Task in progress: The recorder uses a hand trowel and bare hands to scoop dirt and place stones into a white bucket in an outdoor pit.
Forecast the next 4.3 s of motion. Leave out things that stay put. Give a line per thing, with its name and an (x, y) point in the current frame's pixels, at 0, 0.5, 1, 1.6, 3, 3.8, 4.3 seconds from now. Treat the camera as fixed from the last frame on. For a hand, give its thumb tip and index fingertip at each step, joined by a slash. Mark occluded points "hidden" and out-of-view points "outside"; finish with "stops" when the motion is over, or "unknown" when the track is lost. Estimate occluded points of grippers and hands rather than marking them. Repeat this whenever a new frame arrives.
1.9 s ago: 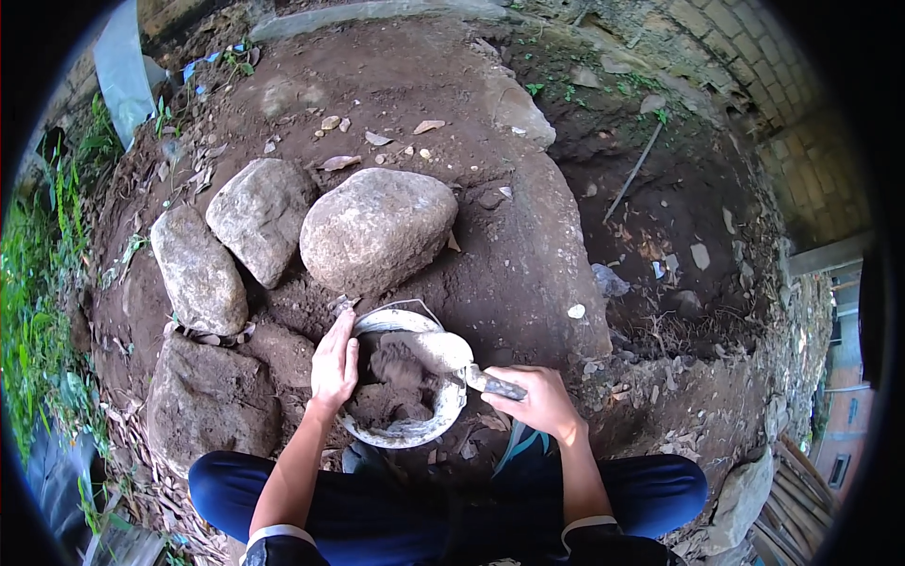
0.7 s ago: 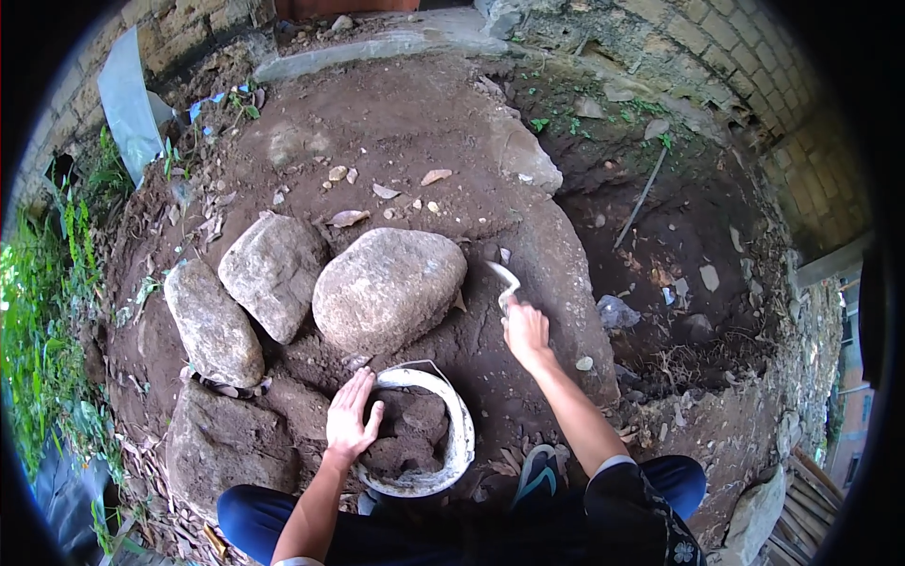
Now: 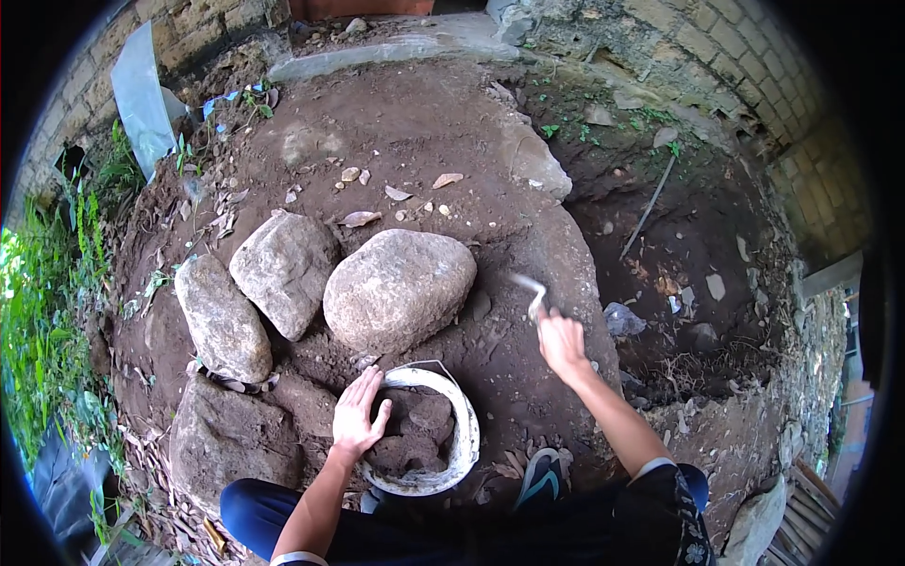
metal hand trowel: (536, 297) (522, 321) (500, 342) (514, 338) (529, 294) (496, 349) (489, 367)
right hand: (546, 328)/(544, 312) (532, 359)/(531, 334) (519, 377)/(511, 356) (524, 376)/(525, 352) (522, 319)/(528, 309) (494, 363)/(490, 366) (498, 372)/(492, 383)

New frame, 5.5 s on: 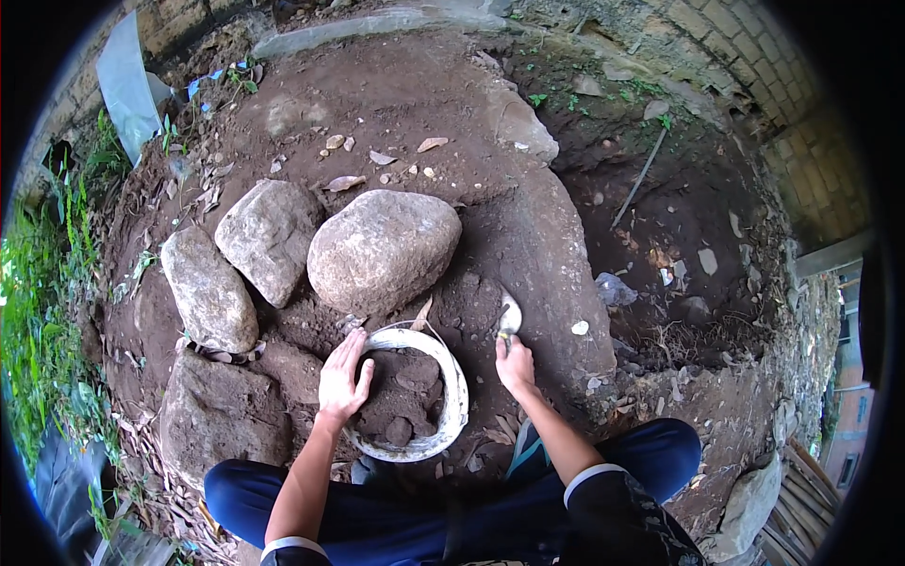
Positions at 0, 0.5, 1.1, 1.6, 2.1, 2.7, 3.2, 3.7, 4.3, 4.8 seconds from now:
metal hand trowel: (508, 324) (480, 344) (477, 396) (497, 306) (472, 331) (476, 377) (444, 365) (409, 353) (397, 354) (371, 436)
white bucket: (403, 395) (403, 395) (403, 395) (403, 395) (403, 395) (403, 395) (403, 395) (398, 400) (400, 392) (380, 480)
left hand: (372, 362)/(363, 334) (366, 362)/(358, 334) (358, 356)/(357, 333) (363, 363)/(357, 337) (367, 367)/(361, 338) (373, 356)/(370, 335) (377, 356)/(373, 331) (347, 434)/(318, 432) (362, 422)/(358, 415) (349, 514)/(345, 505)
right hand: (500, 338)/(508, 343) (481, 352)/(479, 366) (492, 422)/(493, 399) (499, 320)/(505, 317) (479, 340)/(477, 354) (498, 411)/(504, 390) (473, 388)/(487, 366) (429, 372)/(432, 362) (422, 373)/(422, 352) (398, 457)/(401, 436)

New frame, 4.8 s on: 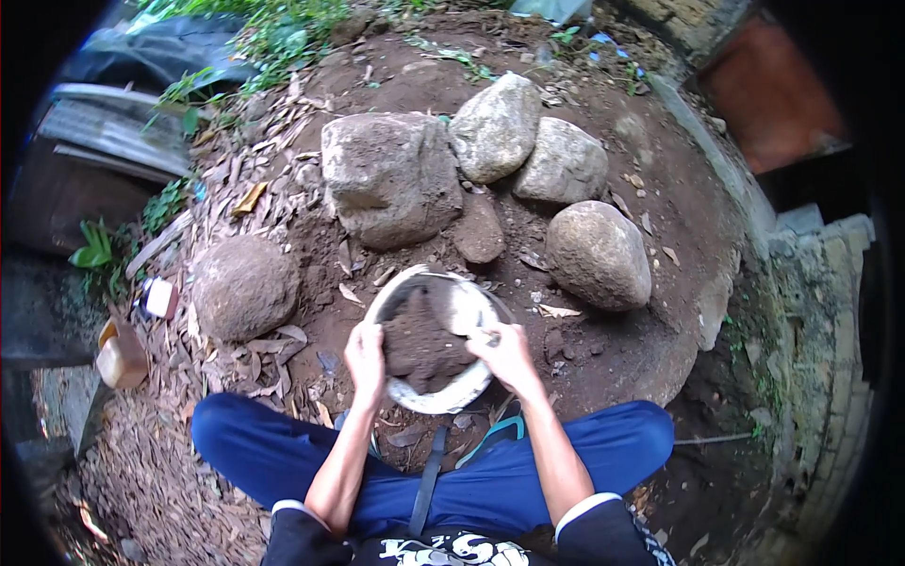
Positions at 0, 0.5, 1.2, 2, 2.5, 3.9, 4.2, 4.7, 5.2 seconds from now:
metal hand trowel: (471, 316) (472, 324) (509, 328) (549, 367) (523, 356) (545, 309) (541, 296) (562, 323) (555, 322)
white bucket: (433, 341) (413, 340) stops
left hand: (376, 327)/(377, 320) (373, 310)/(349, 285) (400, 277)/(420, 262) (446, 335)/(443, 309) (455, 328)/(454, 298) (413, 303)/(406, 275) (428, 302)/(423, 271) (432, 309)/(425, 271) (425, 304)/(419, 271)
right hand: (467, 347)/(479, 342) (479, 351)/(494, 340) (531, 361)/(530, 364) (536, 372)/(544, 382) (514, 366)/(521, 371) (535, 331)/(546, 330) (519, 320)/(529, 312) (546, 336)/(553, 339) (539, 333)/(551, 336)

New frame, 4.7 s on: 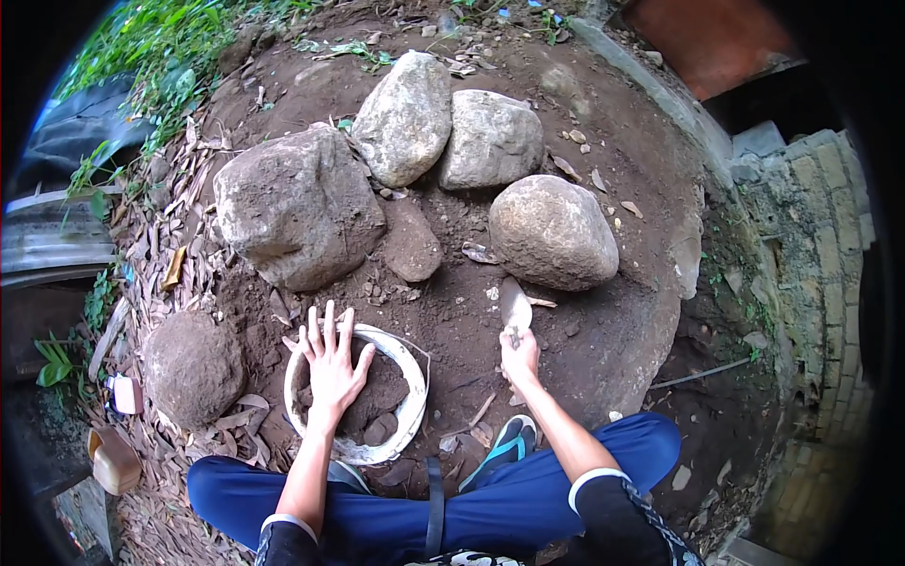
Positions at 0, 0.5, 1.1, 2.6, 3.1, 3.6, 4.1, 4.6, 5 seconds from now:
metal hand trowel: (516, 316) (508, 314) (515, 317) (520, 307) (498, 320) (460, 333) (418, 346) stops
large rounded oval stone: (553, 232) (553, 232) (553, 232) (553, 232) (553, 232) (553, 232) (551, 237) (557, 256) (548, 309)
right hand: (503, 333)/(511, 333) (495, 330)/(509, 328) (502, 330)/(511, 332) (513, 330)/(522, 322) (481, 335)/(486, 345) (502, 343)/(503, 319) (525, 205)/(535, 174) (539, 247)/(553, 206) (522, 359)/(545, 331)

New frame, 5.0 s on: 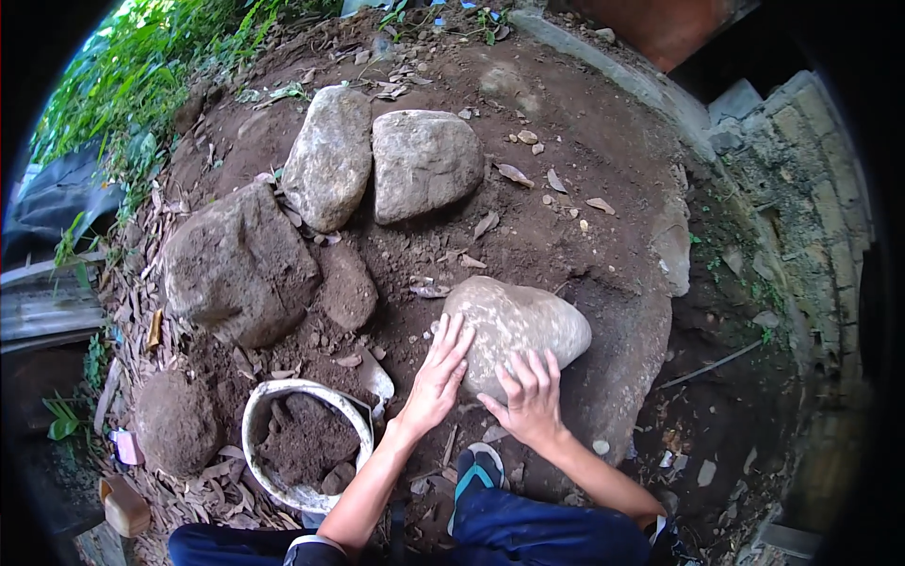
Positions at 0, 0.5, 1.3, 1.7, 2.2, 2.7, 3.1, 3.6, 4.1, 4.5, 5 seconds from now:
metal hand trowel: (378, 389) (378, 389) (378, 389) (378, 389) (378, 389) (378, 389) (378, 389) (378, 389) (378, 389) (385, 377) (408, 361)
large rounded oval stone: (512, 337) (496, 370) (497, 381) (496, 379) (514, 400) (523, 424) (521, 425) stops
left hand: (467, 361)/(476, 327) (437, 397)/(440, 364) (432, 348)/(433, 335) (441, 335)/(439, 327) (494, 412)/(469, 378) (480, 427)/(472, 395) (483, 439)/(476, 403) (400, 421)/(395, 388) (305, 390)/(302, 371) (298, 386)/(296, 371) (297, 391)/(293, 374)
right hand: (484, 397)/(500, 367) (483, 427)/(486, 390) (497, 354)/(504, 325) (562, 354)/(567, 335) (558, 409)/(571, 381) (492, 409)/(491, 388) (496, 405)/(500, 400) (468, 394)/(467, 375) (390, 381)/(397, 341) (395, 406)/(395, 355) (431, 371)/(430, 324)

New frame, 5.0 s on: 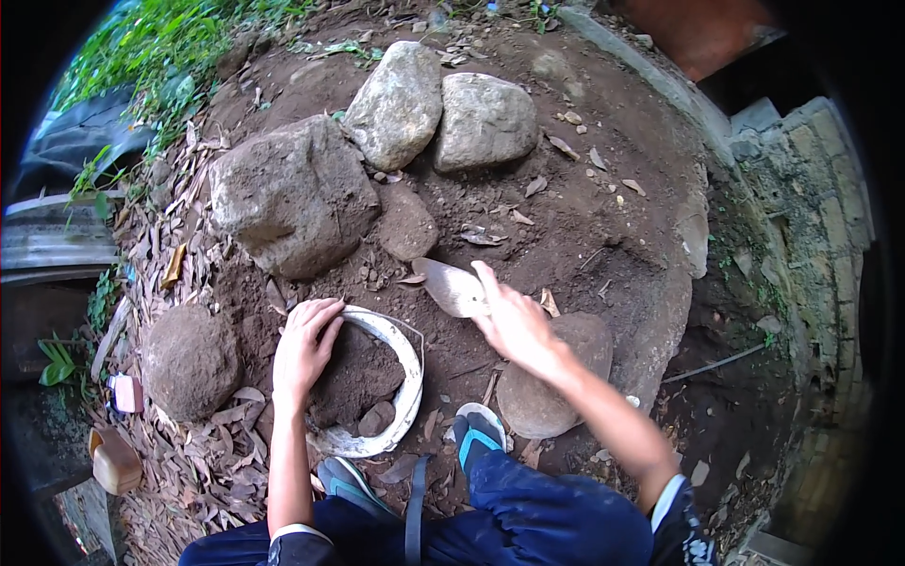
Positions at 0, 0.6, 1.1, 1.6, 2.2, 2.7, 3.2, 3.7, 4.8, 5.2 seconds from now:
metal hand trowel: (464, 296) (367, 311) (469, 266) (557, 225) (560, 212) (532, 245) (557, 238) (558, 248) (552, 247) (557, 232)
white bucket: (353, 381) (342, 383) (431, 351) (423, 355) stops
left hand: (340, 322)/(338, 304) (288, 389)/(276, 374) (369, 350)/(355, 331) (423, 329)/(413, 288) (449, 280)/(449, 267) (448, 280)/(449, 268) (451, 282)/(450, 269) (410, 311)/(413, 280) (413, 326)/(399, 276) (447, 274)/(440, 258)
right hand: (481, 311)/(484, 265) (384, 332)/(379, 328) (483, 295)/(482, 289) (560, 255)/(568, 227) (563, 240)/(568, 226) (537, 276)/(540, 262) (553, 260)/(560, 252) (554, 267)/(558, 269) (554, 279)/(557, 264) (551, 254)/(557, 250)

